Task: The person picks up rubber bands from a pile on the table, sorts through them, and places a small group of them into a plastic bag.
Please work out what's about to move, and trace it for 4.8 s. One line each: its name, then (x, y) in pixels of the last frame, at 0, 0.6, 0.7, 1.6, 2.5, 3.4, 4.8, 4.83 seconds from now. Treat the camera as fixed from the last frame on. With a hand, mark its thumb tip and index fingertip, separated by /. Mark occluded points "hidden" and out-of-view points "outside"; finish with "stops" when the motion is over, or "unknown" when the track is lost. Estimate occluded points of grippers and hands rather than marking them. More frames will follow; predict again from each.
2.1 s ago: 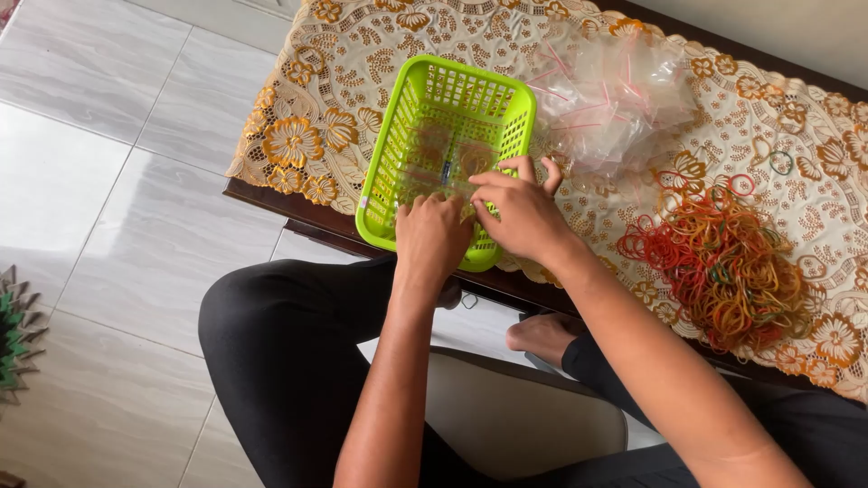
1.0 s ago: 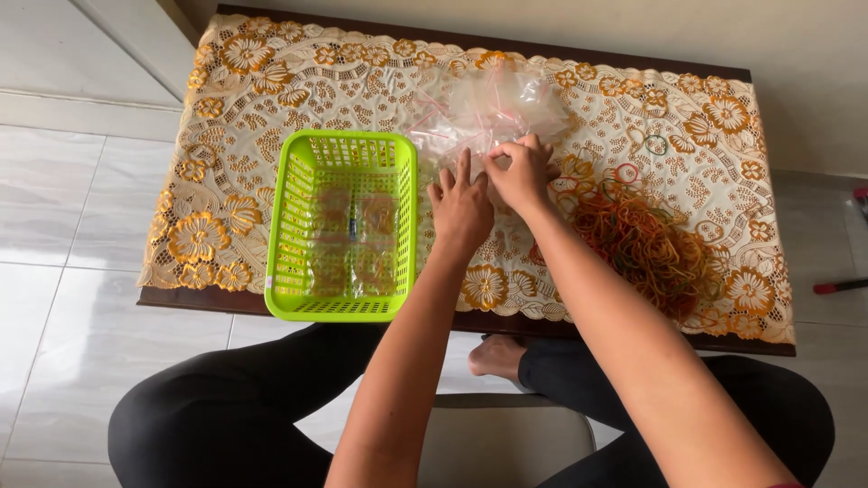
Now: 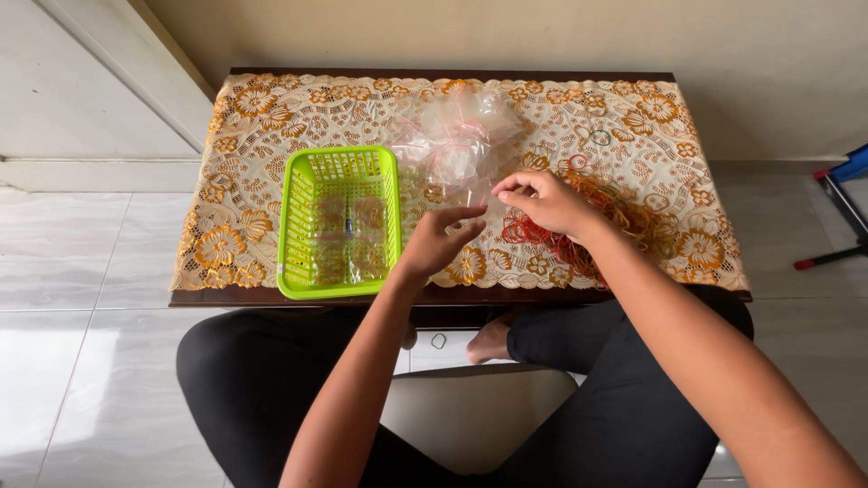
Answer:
small clear zip bag: (475, 198) (477, 223) (479, 230) (483, 232) (476, 220) (478, 220) (484, 209) (485, 209)
left hand: (485, 218)/(491, 206) (473, 256)/(465, 233) (482, 272)/(469, 235) (476, 238)/(473, 242) (469, 226)/(461, 229) (461, 227)/(461, 225) (462, 214)/(466, 220) (460, 214)/(465, 221)
right hand: (502, 195)/(493, 196) (496, 227)/(493, 224) (498, 225)/(496, 223) (493, 221)/(491, 228) (485, 224)/(487, 222) (495, 224)/(496, 208) (513, 210)/(512, 207) (514, 210)/(512, 206)

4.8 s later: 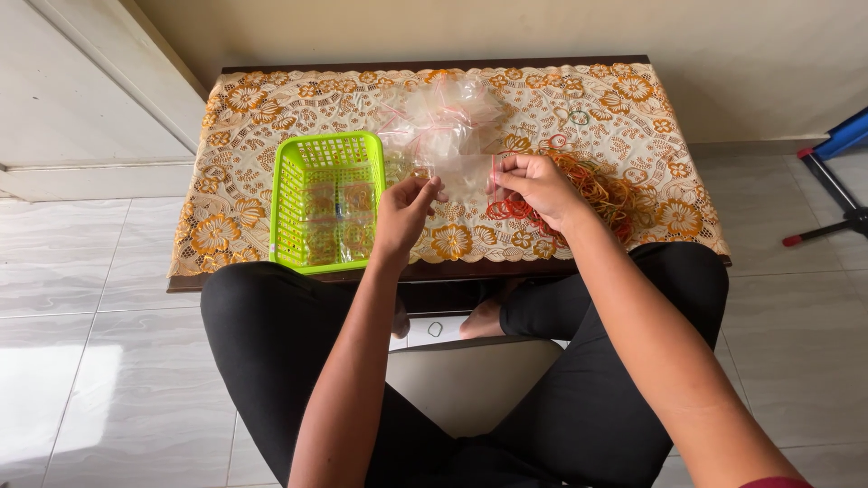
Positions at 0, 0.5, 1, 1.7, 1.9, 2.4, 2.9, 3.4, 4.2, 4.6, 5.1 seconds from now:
small clear zip bag: (464, 176) (469, 180) (470, 175) (459, 209) (459, 212) (461, 212) (460, 213) (457, 214) (461, 206) (464, 205) (467, 219)
left hand: (440, 179)/(446, 188) (451, 192)/(446, 197) (445, 184)/(445, 192) (473, 240)/(460, 184) (472, 238)/(460, 191) (469, 234)/(461, 195) (471, 230)/(465, 193) (468, 232)/(465, 194) (449, 206)/(453, 200) (458, 206)/(447, 183) (479, 239)/(472, 197)
right hand: (492, 178)/(491, 175) (494, 175)/(492, 170) (497, 170)/(498, 168) (468, 212)/(467, 204) (463, 211)/(464, 205) (466, 213)/(470, 197) (463, 211)/(461, 216) (457, 214)/(464, 219) (477, 217)/(473, 213) (485, 218)/(481, 213) (470, 225)/(469, 221)

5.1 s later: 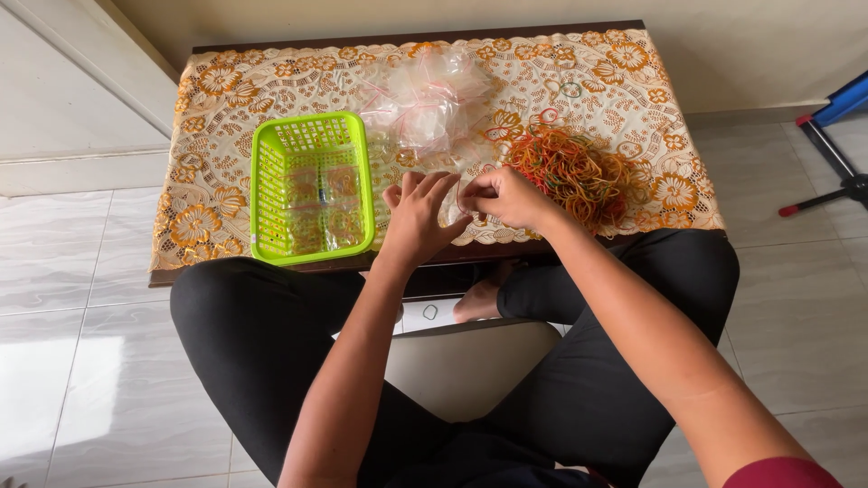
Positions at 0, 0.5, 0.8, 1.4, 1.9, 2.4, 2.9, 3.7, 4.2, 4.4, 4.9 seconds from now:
thin orange rubber band: hidden hidden hidden hidden hidden hidden hidden (551, 167) (499, 180) (483, 190) (475, 203)
right hand: (457, 207)/(456, 203) (449, 206)/(454, 206) (461, 185)/(457, 192) (549, 171)/(543, 168) (556, 185)/(550, 188) (553, 189)/(555, 193) (555, 186)/(557, 190) (555, 169)/(556, 168) (505, 174)/(503, 176) (490, 186)/(489, 188) (478, 191)/(480, 194)

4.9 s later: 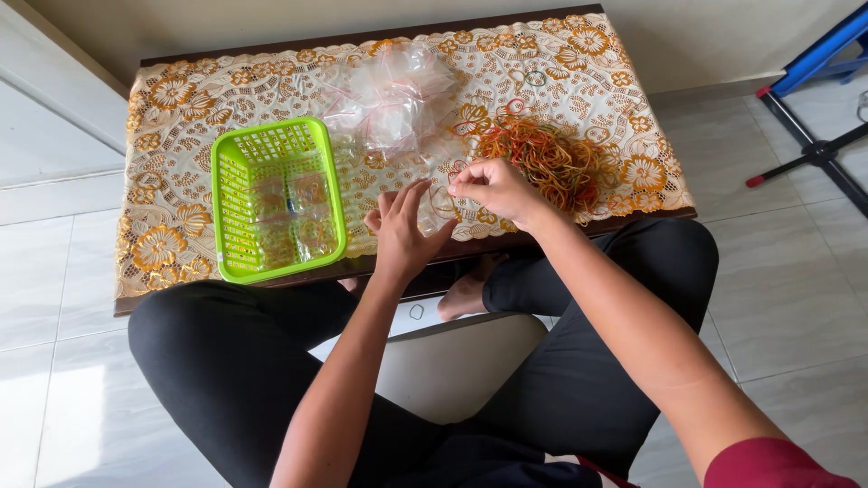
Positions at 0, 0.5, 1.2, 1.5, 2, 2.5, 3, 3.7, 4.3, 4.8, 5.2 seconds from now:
small clear zip bag: (435, 210) (416, 205) (414, 205) (414, 206) (431, 216) (449, 220) (442, 212) (425, 207) stops
thin orange rubber band: hidden hidden hidden (518, 163) (470, 149) (448, 192) (444, 190) hidden hidden hidden hidden
thin orange rubber band: hidden hidden hidden hidden hidden hidden hidden hidden hidden (490, 161) (464, 180)
left hand: (454, 224)/(428, 184) (447, 212)/(410, 179) (443, 209)/(404, 179) (444, 210)/(404, 181) (459, 227)/(431, 188) (470, 231)/(448, 187) (466, 222)/(438, 177) (455, 219)/(425, 176) (454, 221)/(425, 180) (449, 221)/(414, 178) (448, 223)/(417, 180)
right hand: (447, 190)/(449, 193) (506, 158)/(505, 158) (518, 168)/(517, 164) (514, 164)/(513, 163) (471, 160)/(467, 152) (448, 173)/(446, 167) (448, 178)/(443, 169) (503, 169)/(509, 163) (501, 162)/(506, 161) (493, 155)/(489, 152) (471, 172)/(466, 168)

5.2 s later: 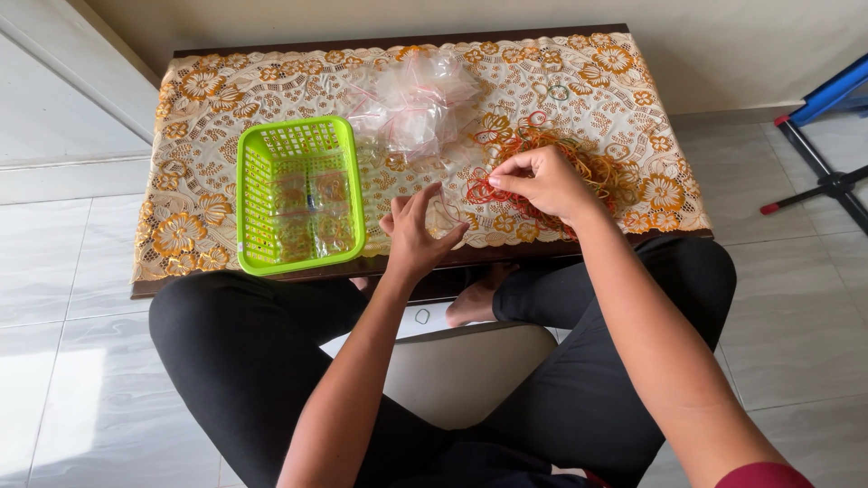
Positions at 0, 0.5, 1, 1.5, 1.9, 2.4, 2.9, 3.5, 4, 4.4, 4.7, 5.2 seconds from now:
thin orange rubber band: (487, 187) (468, 207) (462, 208) (460, 210) (457, 214) hidden hidden hidden hidden hidden hidden hidden
thin orange rubber band: hidden hidden hidden hidden hidden hidden hidden hidden (527, 164) (510, 169) (480, 191) (460, 203)
right hand: (495, 180)/(490, 175) (478, 202)/(473, 198) (475, 202)/(468, 199) (474, 204)/(469, 201) (467, 211)/(464, 208) (515, 166)/(514, 164) (519, 173)/(530, 168) (527, 170)/(534, 169) (529, 163)/(532, 163) (515, 168)/(516, 163) (486, 187)/(486, 183) (471, 199)/(472, 194)

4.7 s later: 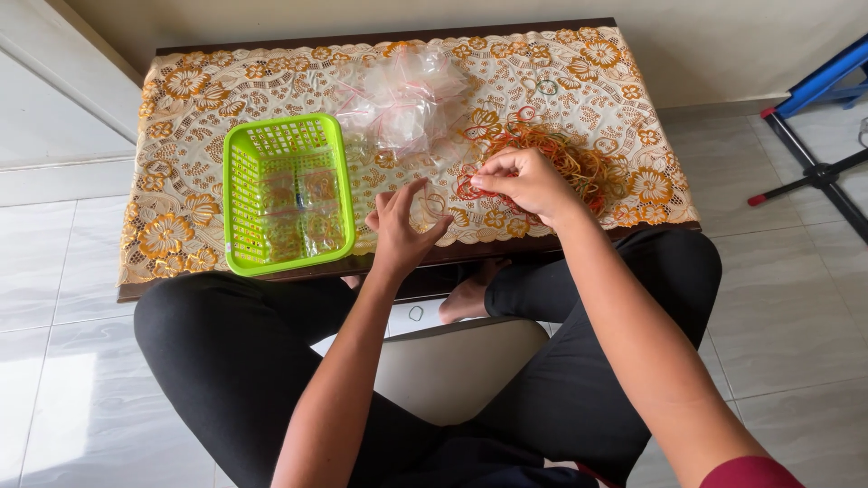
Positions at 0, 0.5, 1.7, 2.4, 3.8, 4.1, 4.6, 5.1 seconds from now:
thin orange rubber band: (469, 187) (449, 200) hidden hidden hidden hidden hidden hidden
right hand: (475, 183)/(475, 179) (461, 195)/(461, 190) (516, 165)/(524, 152) (512, 166)/(517, 162) (459, 193)/(460, 190) (465, 185)/(467, 181) (457, 195)/(458, 191) (454, 202)/(454, 196)

